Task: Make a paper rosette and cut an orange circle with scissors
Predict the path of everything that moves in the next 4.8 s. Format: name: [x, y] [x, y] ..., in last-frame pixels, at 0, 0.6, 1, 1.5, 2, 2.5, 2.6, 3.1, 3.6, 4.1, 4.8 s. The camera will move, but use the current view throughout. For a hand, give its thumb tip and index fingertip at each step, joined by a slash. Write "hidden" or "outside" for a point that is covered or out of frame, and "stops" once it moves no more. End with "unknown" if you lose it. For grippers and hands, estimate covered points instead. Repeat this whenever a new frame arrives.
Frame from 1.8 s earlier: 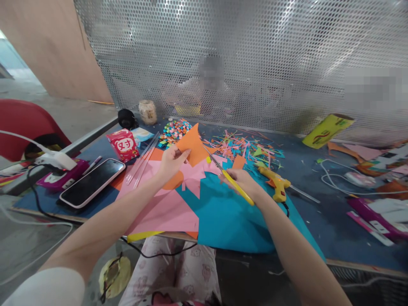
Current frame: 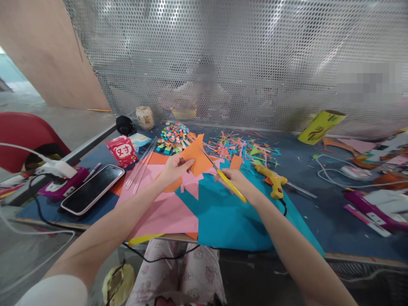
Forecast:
yellow-handled scissors: [222, 176] [222, 175] [222, 175] [222, 175] [226, 174] [237, 162] [239, 161] [260, 154] [246, 155] [220, 166] [219, 169]
orange paper rectangle: [196, 157] [200, 162] [200, 165] [197, 161] [198, 171] [200, 205] stops
small orange paper scrap: hidden hidden hidden hidden hidden [198, 165] [199, 164] [224, 130] hidden hidden hidden
left hand: [197, 161]/[191, 164] [202, 166]/[194, 170] [204, 168]/[196, 169] [201, 163]/[193, 166] [197, 171]/[194, 174] [204, 172]/[199, 156] [203, 170]/[200, 162] [228, 118]/[228, 119] [213, 146]/[215, 135] [169, 186]/[171, 171] [169, 180]/[172, 162]
right hand: [212, 174]/[217, 182] [210, 174]/[216, 181] [211, 175]/[217, 182] [210, 175]/[216, 182] [214, 171]/[218, 178] [228, 156]/[234, 167] [230, 154]/[237, 166] [253, 146]/[254, 159] [238, 151]/[240, 162] [215, 166]/[221, 170] [215, 167]/[220, 170]

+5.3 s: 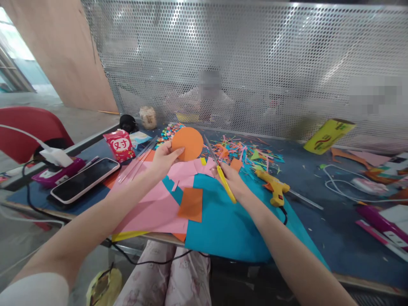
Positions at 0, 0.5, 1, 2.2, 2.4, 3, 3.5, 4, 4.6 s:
left hand: [185, 148]/[182, 143] [192, 158]/[190, 156] [191, 158]/[192, 161] [193, 159]/[191, 165] [193, 158]/[190, 164] [189, 155]/[188, 160] [185, 151]/[185, 156] [187, 155]/[185, 162] [185, 152]/[182, 159]
right hand: [208, 168]/[213, 172] [209, 170]/[214, 179] [211, 172]/[207, 179] [208, 173]/[211, 181] [208, 173]/[214, 182] [209, 173]/[216, 182] stops

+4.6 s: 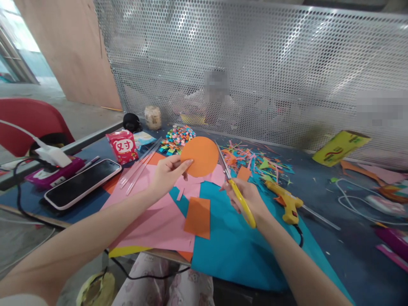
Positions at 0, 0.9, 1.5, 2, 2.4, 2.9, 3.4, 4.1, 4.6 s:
orange paper circle: [200, 156] [199, 157] [199, 158] [201, 160] [198, 157] [199, 160] [198, 161] [196, 162] [192, 161]
left hand: [194, 160]/[190, 166] [192, 158]/[189, 164] [191, 158]/[189, 163] [190, 159]/[188, 164] [187, 154]/[185, 158] [190, 157]/[185, 160] [187, 155]/[185, 157] [187, 154]/[183, 154] [181, 150]/[180, 150]

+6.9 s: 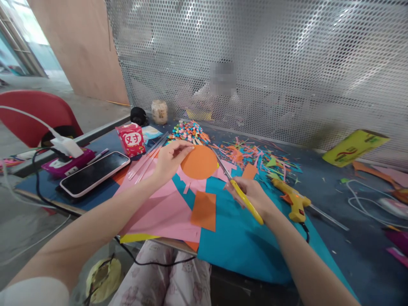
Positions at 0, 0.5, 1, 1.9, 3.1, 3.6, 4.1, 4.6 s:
left hand: [191, 147]/[193, 149] [192, 148]/[194, 150] [194, 149]/[196, 151] [198, 155]/[197, 151] stops

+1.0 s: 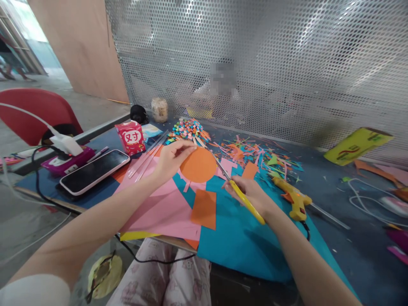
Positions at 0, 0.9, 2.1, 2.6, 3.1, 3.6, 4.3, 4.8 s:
orange paper circle: [198, 165] [200, 165] [200, 165] [200, 165] [199, 164] [198, 165] [204, 161] [202, 153]
left hand: [194, 147]/[196, 149] [198, 153]/[198, 149] [199, 153]/[197, 150] [200, 154]/[197, 151] [198, 151]/[196, 148] [199, 153]/[197, 150] [205, 164]/[201, 151] [201, 157]/[198, 150]

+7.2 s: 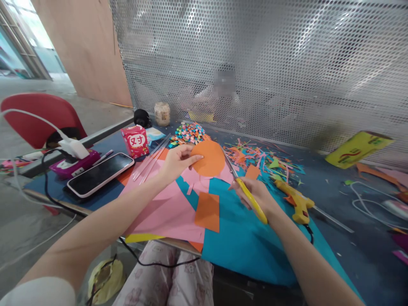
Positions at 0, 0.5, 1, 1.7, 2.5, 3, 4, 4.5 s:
orange paper circle: [207, 159] [207, 160] [204, 159] [202, 158] [200, 159] [200, 162] [197, 164] [204, 162]
left hand: [205, 157]/[199, 155] [206, 156]/[198, 154] [202, 152]/[194, 152] [200, 151]/[192, 151] [198, 148]/[193, 148] [198, 150]/[194, 150] [198, 151]/[194, 151] [208, 167]/[204, 155]
right hand: [228, 183]/[238, 192] [228, 183]/[237, 193] [227, 183]/[237, 194] [227, 183]/[237, 194] [227, 184]/[240, 196] [226, 185]/[238, 197] [223, 188]/[233, 199] [226, 185]/[235, 197]

